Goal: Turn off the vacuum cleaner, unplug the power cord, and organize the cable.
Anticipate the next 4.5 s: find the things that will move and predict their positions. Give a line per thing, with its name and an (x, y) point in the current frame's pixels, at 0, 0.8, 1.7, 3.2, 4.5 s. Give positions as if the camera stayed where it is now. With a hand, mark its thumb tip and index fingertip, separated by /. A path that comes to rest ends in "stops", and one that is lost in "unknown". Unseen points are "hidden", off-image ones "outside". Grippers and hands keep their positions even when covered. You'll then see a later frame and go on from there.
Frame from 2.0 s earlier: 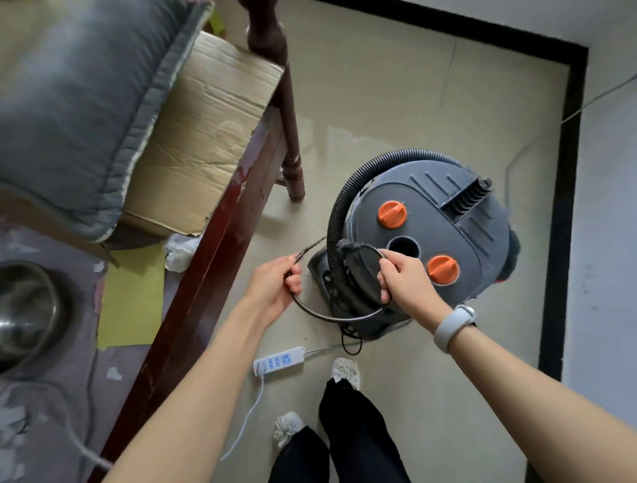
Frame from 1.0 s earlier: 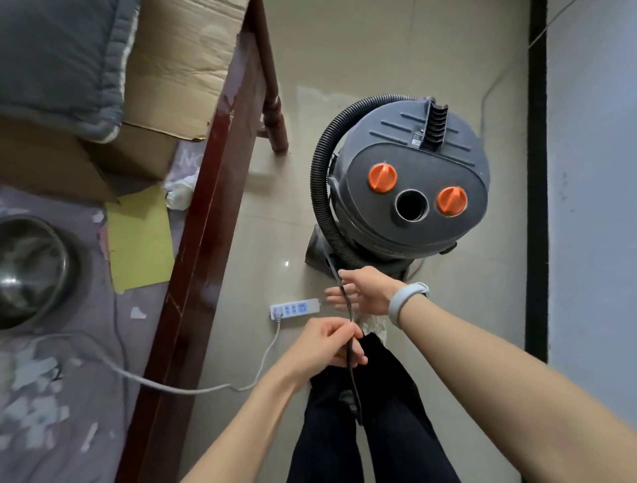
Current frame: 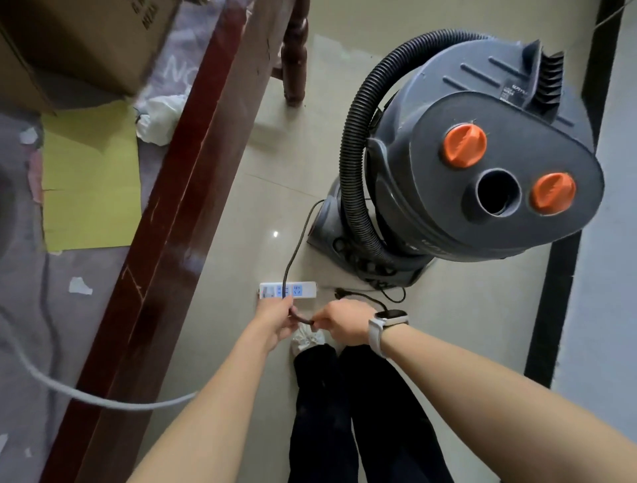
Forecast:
black power cord: (302, 320) (333, 288) (435, 200) (343, 121) (470, 109)
left hand: (291, 301)/(297, 304) (324, 247)/(337, 250) (417, 166)/(436, 161) (343, 131)/(353, 124) (441, 69)/(462, 59)
right hand: (317, 320)/(310, 325) (463, 182)/(441, 175) (530, 82)/(577, 60) (432, 96)/(410, 80) outside

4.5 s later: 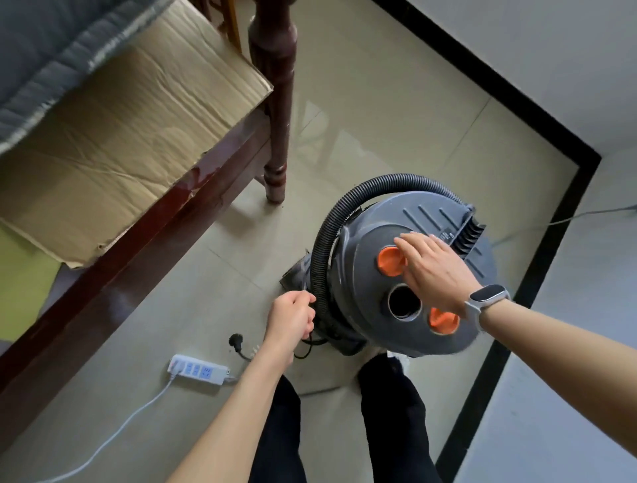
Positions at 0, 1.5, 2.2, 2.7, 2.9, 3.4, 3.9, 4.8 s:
gray vacuum cleaner with orange knobs and black hose: (403, 274) (403, 274) (403, 274) (403, 274) (403, 274) (403, 274) (403, 274) (432, 236)
black power cord: (307, 344) (514, 198) (519, 196) (456, 210) (438, 202) (417, 191) (440, 197) (421, 157)
left hand: (303, 299)/(315, 302) (490, 186)/(495, 190) (496, 193)/(484, 193) (423, 203)/(405, 208) (396, 203)/(380, 220) (377, 200)/(372, 206) (405, 183)/(396, 189) (489, 262)/(450, 227)
right hand: (405, 267)/(402, 250) (537, 228)/(547, 243) (559, 198)/(551, 209) (501, 224)/(501, 228) (490, 203)/(485, 206) (470, 193)/(470, 199) (488, 232)/(474, 226) (475, 221)/(476, 204)

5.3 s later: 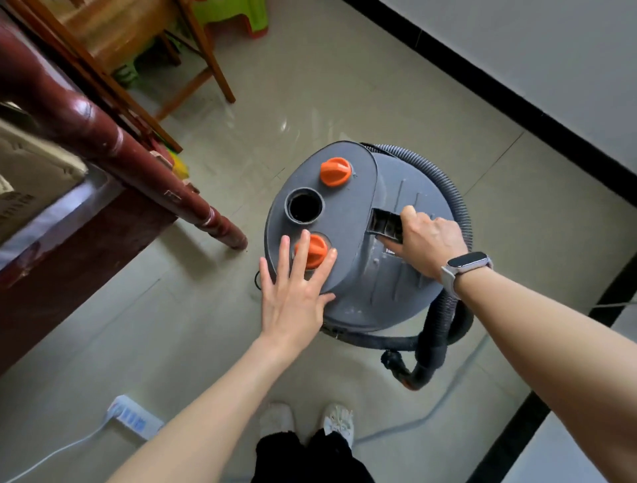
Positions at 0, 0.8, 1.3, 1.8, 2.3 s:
gray vacuum cleaner with orange knobs and black hose: (360, 244) (316, 62) outside outside outside
left hand: (324, 305)/(327, 256) (289, 67)/(278, 32) outside outside outside
right hand: (377, 233)/(408, 222) (320, 46)/(334, 25) outside outside outside

